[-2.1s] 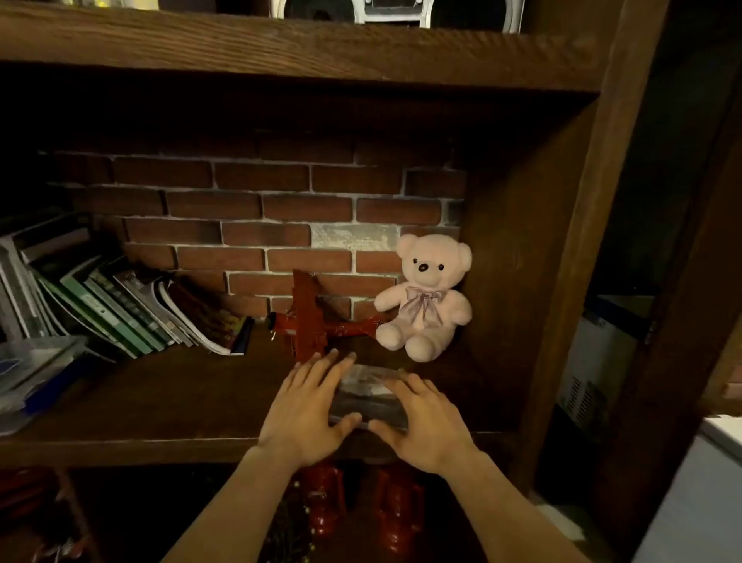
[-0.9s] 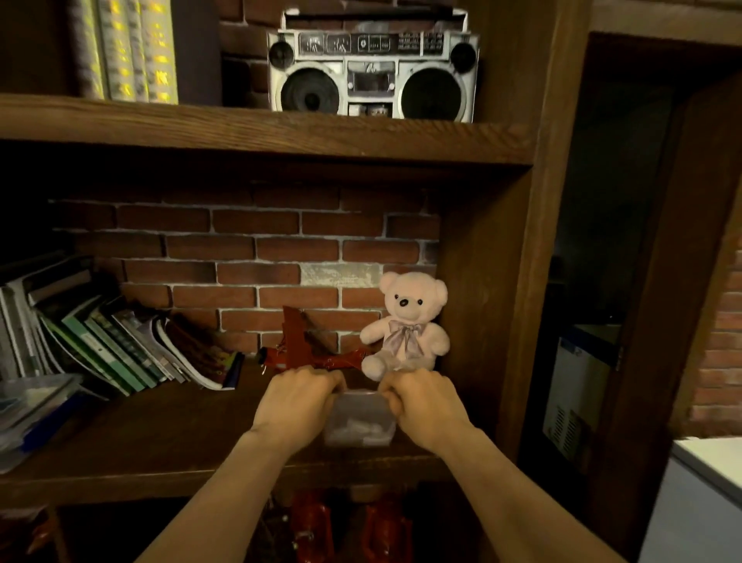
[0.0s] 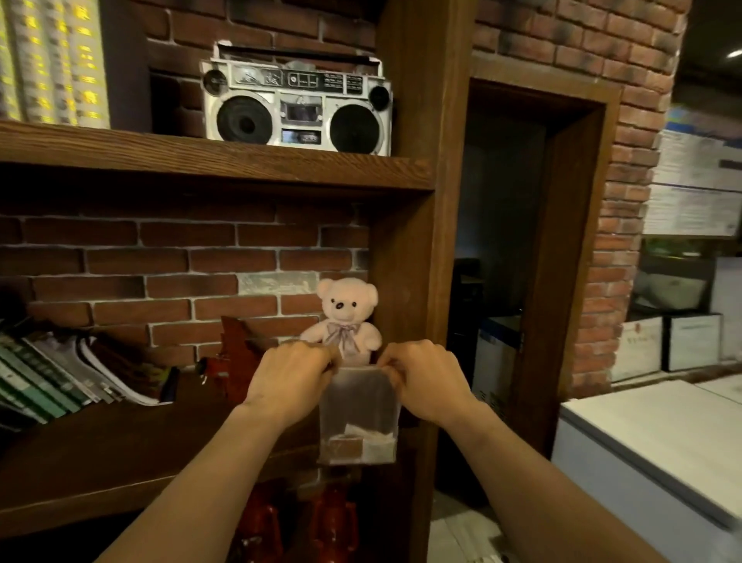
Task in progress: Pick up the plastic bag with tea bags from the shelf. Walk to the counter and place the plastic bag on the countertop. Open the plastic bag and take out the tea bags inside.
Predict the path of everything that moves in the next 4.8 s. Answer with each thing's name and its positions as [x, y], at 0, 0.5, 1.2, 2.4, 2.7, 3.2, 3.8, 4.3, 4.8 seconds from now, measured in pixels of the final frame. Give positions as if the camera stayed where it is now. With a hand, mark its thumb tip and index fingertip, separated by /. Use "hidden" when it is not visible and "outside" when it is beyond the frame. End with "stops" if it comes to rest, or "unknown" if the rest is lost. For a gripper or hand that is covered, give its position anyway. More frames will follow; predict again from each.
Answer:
clear plastic zip bag: [359, 416] [561, 455] outside hidden hidden hidden outside outside outside
bunch of brown and white tea bags: [359, 447] [565, 489] outside hidden hidden hidden outside outside outside
left hand: [333, 365]/[340, 362] [531, 401]/[540, 397] outside unknown
right hand: [391, 365]/[380, 366] [603, 413]/[585, 409] outside unknown

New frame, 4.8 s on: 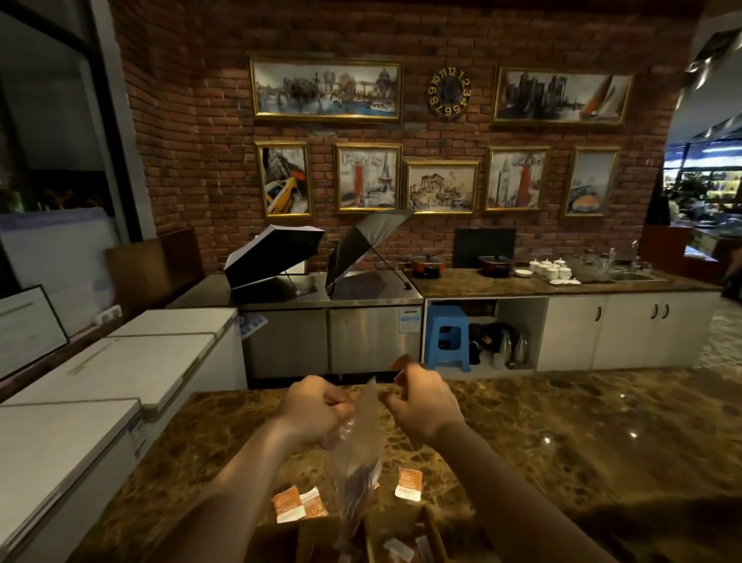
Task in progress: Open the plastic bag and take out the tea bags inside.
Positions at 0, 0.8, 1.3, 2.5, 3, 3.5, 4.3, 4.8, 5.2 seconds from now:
clear plastic zip bag: [355, 462] [360, 464] [355, 454] [349, 438] [348, 418] [351, 408] [353, 477] [353, 513] [341, 519]
bunch of brown and white tea bags: [358, 493] [357, 506] [351, 494] [350, 471] [346, 444] [370, 446] [391, 474] [380, 488] [366, 482]
left hand: [353, 404]/[358, 415] [358, 417]/[362, 409] [365, 416]/[357, 407] [314, 393]/[314, 395] [348, 365]/[346, 365] [316, 352]/[321, 351] [375, 427]/[373, 400] [376, 486]/[382, 449] [359, 474]/[357, 452]
right hand: [380, 393]/[389, 373] [369, 403]/[365, 411] [357, 399]/[357, 408] [377, 397]/[385, 404] [388, 471]/[392, 414] [380, 455]/[375, 434] [392, 471]/[386, 450] [378, 490]/[377, 456] [364, 485]/[365, 455]

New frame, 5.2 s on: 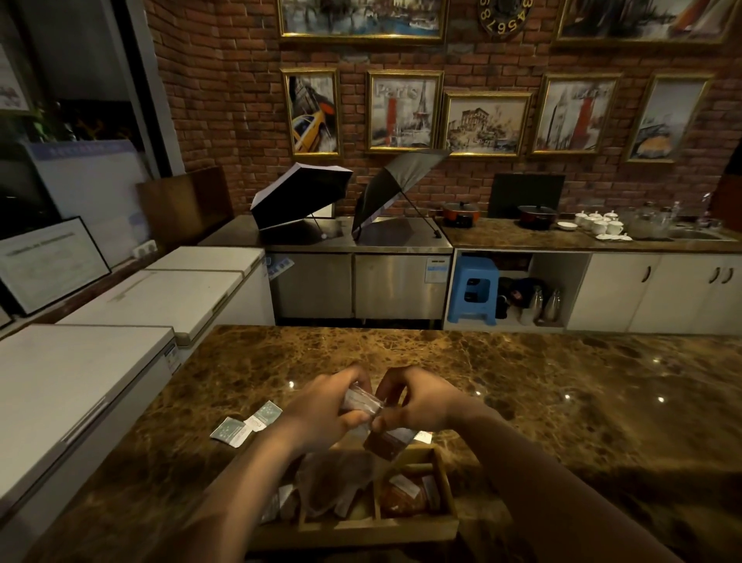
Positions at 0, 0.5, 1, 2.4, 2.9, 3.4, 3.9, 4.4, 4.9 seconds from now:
clear plastic zip bag: [348, 453] [351, 450] [347, 446] [421, 440] [417, 422] [447, 379] [516, 384] [571, 468] [584, 489]
bunch of brown and white tea bags: [377, 420] [366, 409] [355, 405] [408, 419] [420, 489] stops
left hand: [368, 413]/[368, 392] [356, 405]/[354, 386] [346, 402]/[346, 379] [414, 399]/[407, 383] [413, 381]/[404, 362] [419, 378]/[411, 337] [471, 398]/[454, 363] [539, 434]/[502, 409] [417, 407]/[408, 372]
right hand: [373, 424]/[376, 395] [389, 413]/[373, 391] [382, 396]/[369, 386] [436, 388]/[431, 384] [434, 369]/[429, 363] [478, 350]/[479, 348] [583, 372]/[574, 371] [626, 466]/[641, 460] [531, 437]/[538, 429]

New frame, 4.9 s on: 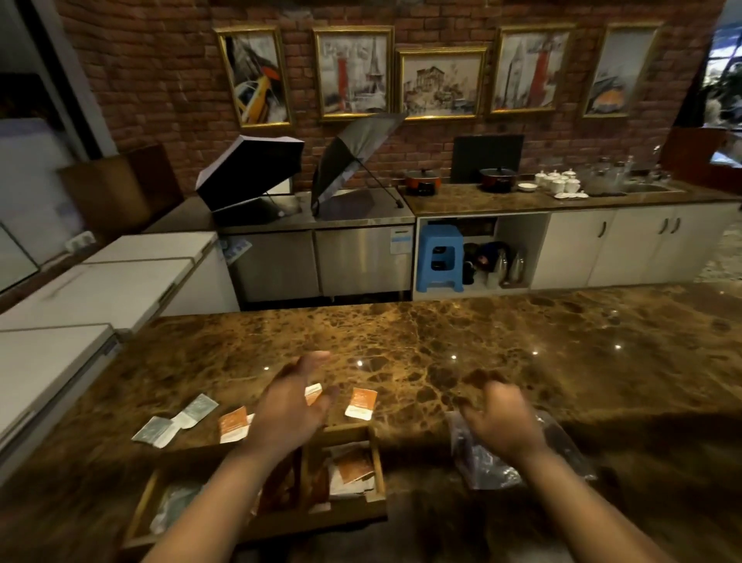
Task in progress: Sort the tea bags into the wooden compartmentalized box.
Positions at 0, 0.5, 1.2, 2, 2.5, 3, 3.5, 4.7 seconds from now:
bunch of brown and white tea bags: [349, 472] [323, 485] [339, 468] [332, 479] [342, 475] [342, 475] [342, 475] hidden
orange tea bag: [234, 425] [234, 425] [234, 425] [234, 425] [234, 425] [238, 424] [243, 424] [292, 486]
orange tea bag: [362, 403] [362, 403] [362, 403] [362, 403] [362, 403] [360, 406] [363, 407] [350, 485]
left hand: [339, 388]/[330, 352] [266, 474]/[282, 429] [268, 482]/[284, 443] [280, 475]/[299, 457] [245, 428]/[254, 409] [239, 420]/[247, 393] [238, 426]/[245, 399] [281, 491]/[297, 445]
right hand: [460, 405]/[469, 396] [322, 477]/[328, 474] [342, 438]/[339, 441] [336, 470]/[328, 457] [374, 408]/[362, 394] [354, 398]/[353, 381] [356, 400]/[353, 375] [322, 465]/[318, 443]

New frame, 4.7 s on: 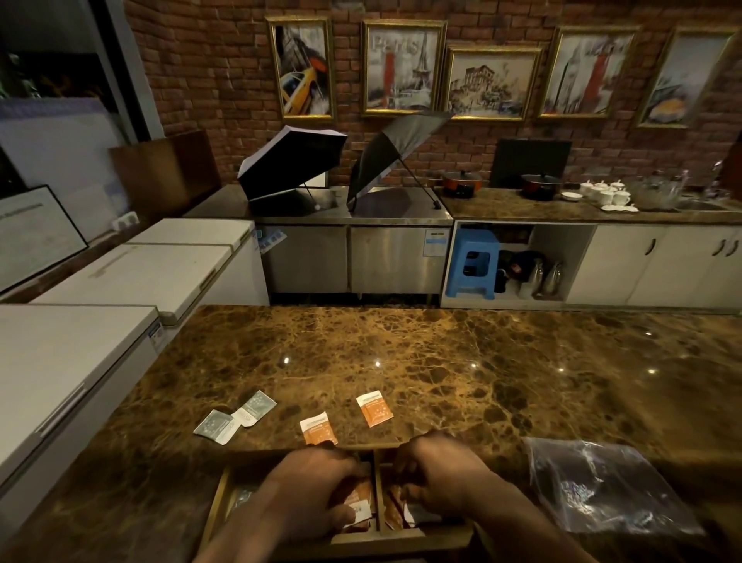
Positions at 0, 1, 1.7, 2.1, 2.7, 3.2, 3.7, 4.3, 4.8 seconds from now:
orange tea bag: [318, 431] [323, 429] [326, 429] [334, 410] [349, 496] [346, 503] hidden hidden hidden
orange tea bag: [373, 407] [368, 409] [380, 409] [398, 404] [404, 491] hidden hidden hidden hidden
left hand: [360, 511]/[373, 461] [327, 425]/[327, 390] [328, 439]/[330, 401] [337, 415]/[346, 387] [359, 497]/[359, 454] [343, 475]/[347, 450] [216, 421]/[206, 398] [235, 433]/[219, 400] [204, 435]/[212, 413]
right hand: [400, 486]/[392, 460] [373, 405]/[361, 389] [382, 406]/[377, 396] [407, 397]/[394, 391] [404, 466]/[401, 438] [375, 461]/[372, 449] [282, 410]/[280, 400] [243, 416]/[236, 397] [266, 407]/[263, 401]

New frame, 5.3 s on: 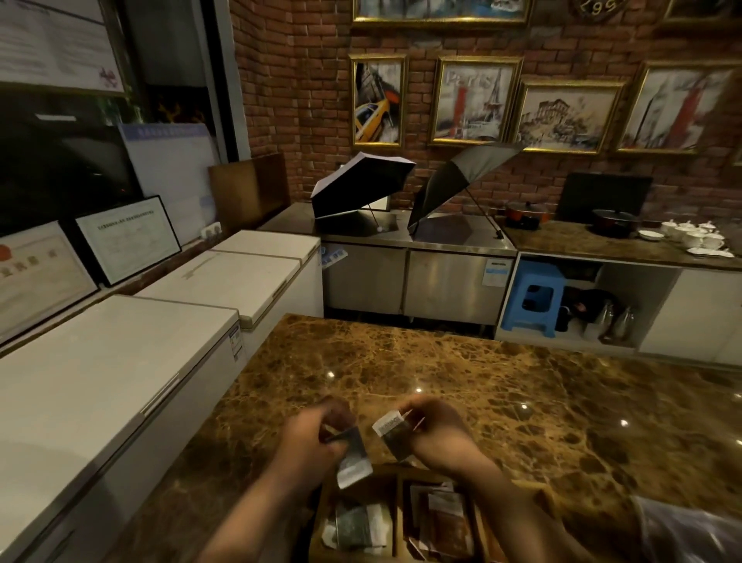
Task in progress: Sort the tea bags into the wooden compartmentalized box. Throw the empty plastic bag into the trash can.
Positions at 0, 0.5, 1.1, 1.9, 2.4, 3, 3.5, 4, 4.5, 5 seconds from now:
clear plastic zip bag: [693, 533] [693, 533] [693, 533] [693, 533] [666, 550] [677, 557] [646, 543] [597, 447] [459, 375] [121, 447]
green-grey tea bag: [352, 457] [362, 521] hidden hidden hidden hidden hidden hidden hidden hidden
green-grey tea bag: [395, 434] [418, 464] [375, 514] hidden hidden hidden hidden hidden hidden hidden
left hand: [342, 443]/[355, 428] [359, 502]/[371, 483] [365, 489]/[370, 482] [428, 457]/[424, 439] [648, 515]/[613, 453] outside outside/[717, 529] [636, 494]/[651, 433] [442, 448]/[447, 373] outside
right hand: [396, 431]/[392, 417] [426, 446]/[418, 432] [388, 498]/[384, 483] [495, 473]/[486, 466] outside outside outside outside [576, 422]/[554, 397] [167, 510]/[131, 487]

